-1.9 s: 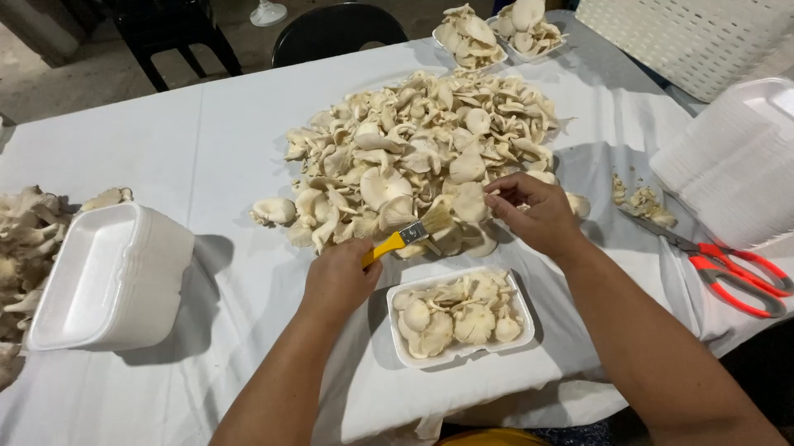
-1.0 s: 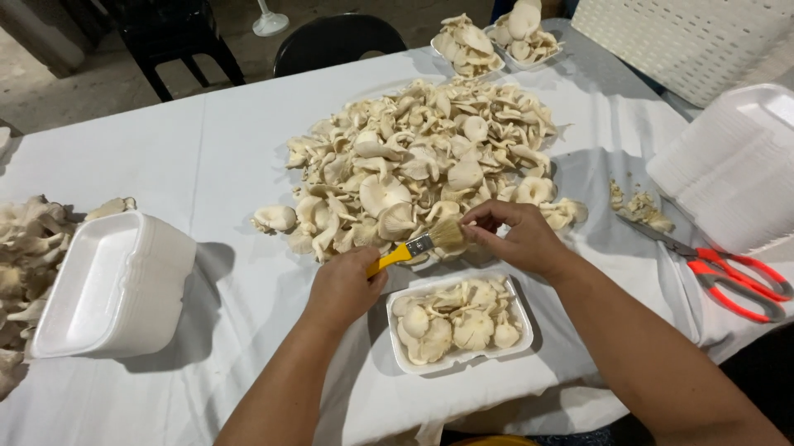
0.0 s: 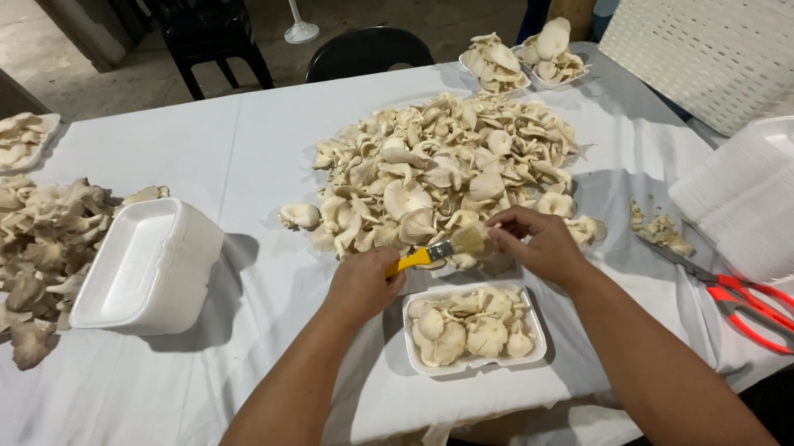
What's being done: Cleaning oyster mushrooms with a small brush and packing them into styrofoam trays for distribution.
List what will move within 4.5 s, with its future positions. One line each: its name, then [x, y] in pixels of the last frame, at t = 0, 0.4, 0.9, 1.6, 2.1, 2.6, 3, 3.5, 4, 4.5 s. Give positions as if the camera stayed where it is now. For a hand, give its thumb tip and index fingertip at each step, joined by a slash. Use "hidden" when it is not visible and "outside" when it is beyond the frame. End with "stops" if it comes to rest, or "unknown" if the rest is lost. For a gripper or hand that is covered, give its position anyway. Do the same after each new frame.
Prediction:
single oyster mushroom: [473, 235] [471, 249] [488, 228] [483, 231] [471, 240] [487, 223] [475, 240] [473, 246] [483, 231] [471, 245]
right hand: [493, 234]/[489, 224] [485, 243]/[482, 236] [503, 219]/[501, 212] [500, 222]/[498, 217] [488, 234]/[487, 226] [502, 218]/[502, 212] [492, 236]/[489, 225] [487, 242]/[485, 234] [501, 224]/[498, 216] [487, 238]/[487, 231]

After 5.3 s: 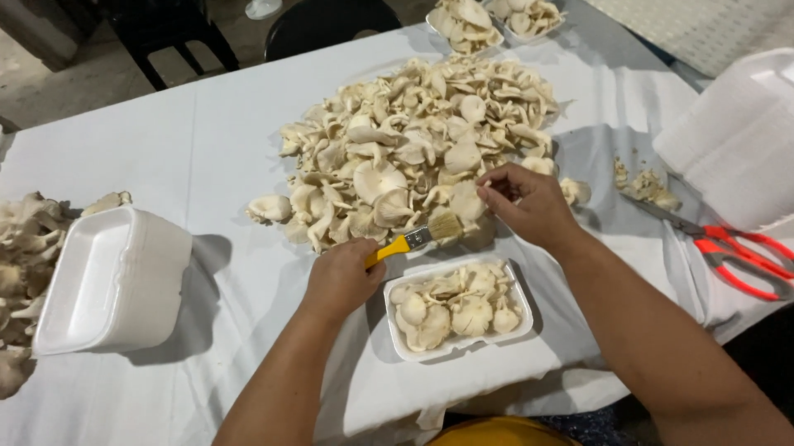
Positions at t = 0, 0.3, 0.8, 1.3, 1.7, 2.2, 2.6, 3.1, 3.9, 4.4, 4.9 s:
small yellow-handled brush: [407, 242] [406, 242] [408, 242] [395, 228] [398, 230] [405, 236] [399, 230] [399, 232] [396, 229] [396, 229] [402, 233]
single oyster mushroom: [468, 199] [468, 200] [450, 229] [459, 218] [459, 217] [451, 227] [460, 217] [458, 217] [457, 215] [464, 199] [444, 208]
right hand: [484, 192]/[482, 185] [487, 190]/[484, 184] [463, 222]/[459, 213] [472, 207]/[469, 200] [470, 206]/[470, 197] [462, 216]/[461, 209] [473, 203]/[471, 197] [470, 206]/[469, 199] [473, 205]/[472, 196] [479, 190]/[479, 179] [467, 203]/[461, 194]

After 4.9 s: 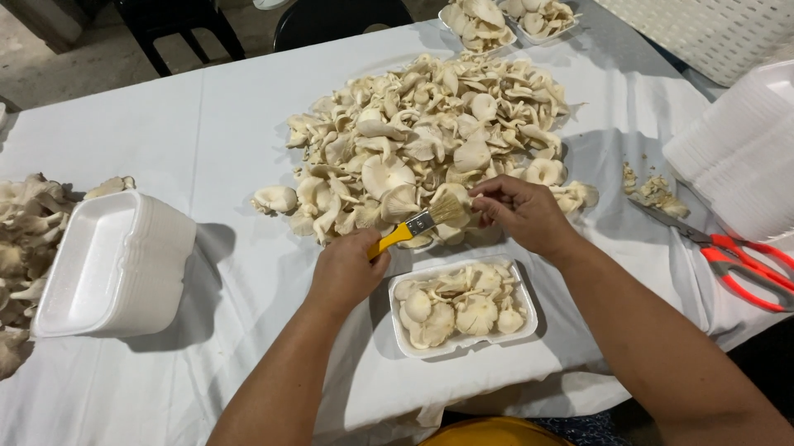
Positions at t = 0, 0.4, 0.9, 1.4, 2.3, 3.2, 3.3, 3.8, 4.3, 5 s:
small yellow-handled brush: [409, 228] [410, 228] [413, 237] [414, 244] [409, 242] [406, 237] stops
single oyster mushroom: [454, 204] [461, 201] [474, 188] [462, 203] [468, 197] [466, 205] [468, 201] [455, 222] [468, 201] [454, 210]
left hand: [384, 254]/[381, 252] [386, 254]/[382, 251] [393, 260]/[384, 256] [399, 257]/[390, 262] [389, 262]/[381, 269] stops
right hand: [477, 200]/[471, 190] [483, 195]/[480, 183] [496, 181]/[495, 174] [475, 204]/[473, 195] [490, 193]/[486, 185] [481, 201]/[481, 192] [484, 196]/[482, 187] [468, 221]/[467, 212] [487, 194]/[484, 185] [479, 207]/[475, 197]

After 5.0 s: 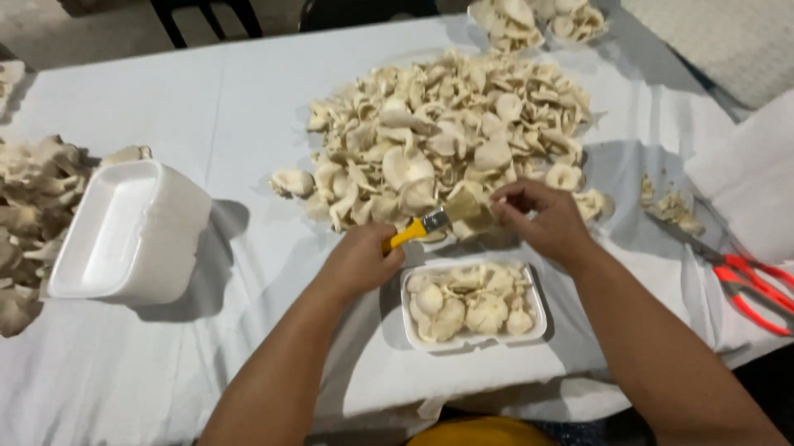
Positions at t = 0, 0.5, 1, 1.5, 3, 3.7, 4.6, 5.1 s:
single oyster mushroom: [473, 207] [483, 204] [476, 210] [488, 204] [497, 191] [476, 218] [476, 216] [490, 199]
right hand: [498, 206]/[495, 196] [504, 200]/[503, 191] [496, 208]/[497, 200] [505, 196]/[505, 190] [515, 187]/[516, 179] [490, 213]/[489, 205] [492, 209]/[492, 201] [507, 193]/[506, 185]

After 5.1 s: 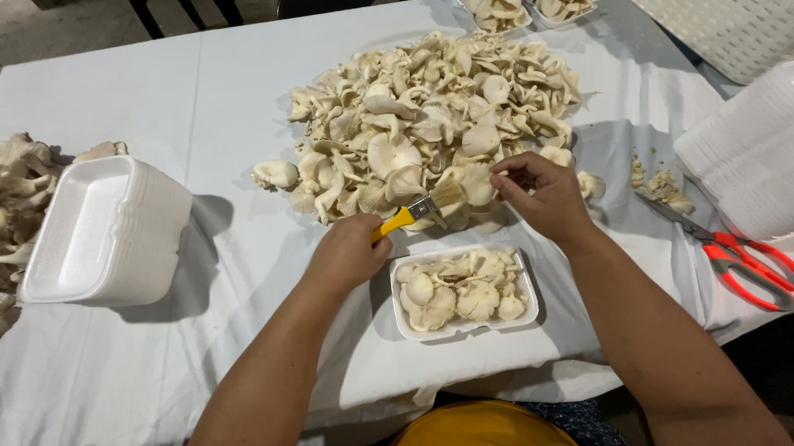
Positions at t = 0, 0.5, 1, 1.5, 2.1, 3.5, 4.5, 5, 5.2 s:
single oyster mushroom: [478, 185] [469, 188] [465, 191] [484, 175] [463, 204] [468, 195] [484, 180] [467, 209] [466, 205]
right hand: [494, 178]/[493, 169] [487, 185]/[486, 175] [482, 190]/[482, 182] [505, 169]/[506, 161] [478, 204]/[475, 192] [484, 190]/[483, 181] [505, 173]/[503, 166] [477, 209]/[474, 200] [479, 202]/[478, 192]

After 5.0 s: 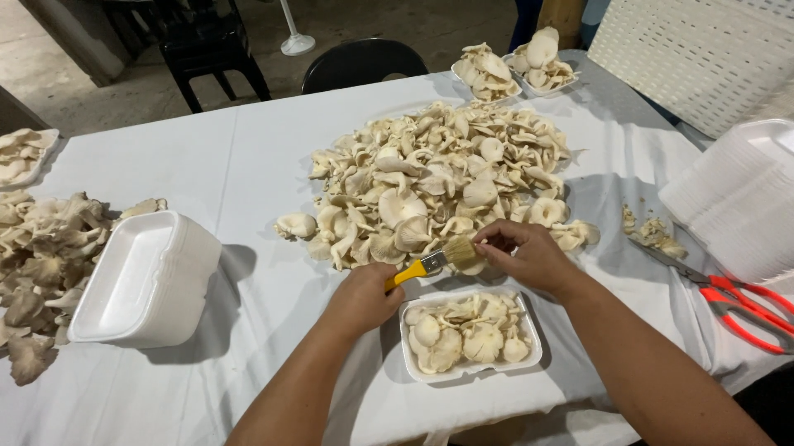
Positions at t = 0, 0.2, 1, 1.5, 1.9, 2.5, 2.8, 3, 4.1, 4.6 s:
single oyster mushroom: [466, 255] [466, 252] [480, 235] [465, 255] [477, 236] [481, 229] [467, 251] [464, 257] [466, 253] [470, 251]
right hand: [476, 255]/[473, 247] [478, 249]/[476, 240] [496, 227]/[494, 220] [477, 253]/[474, 245] [490, 231]/[488, 223] [494, 224]/[494, 216] [479, 248]/[477, 238] [474, 254]/[473, 247] [479, 248]/[476, 241] [479, 246]/[477, 238]

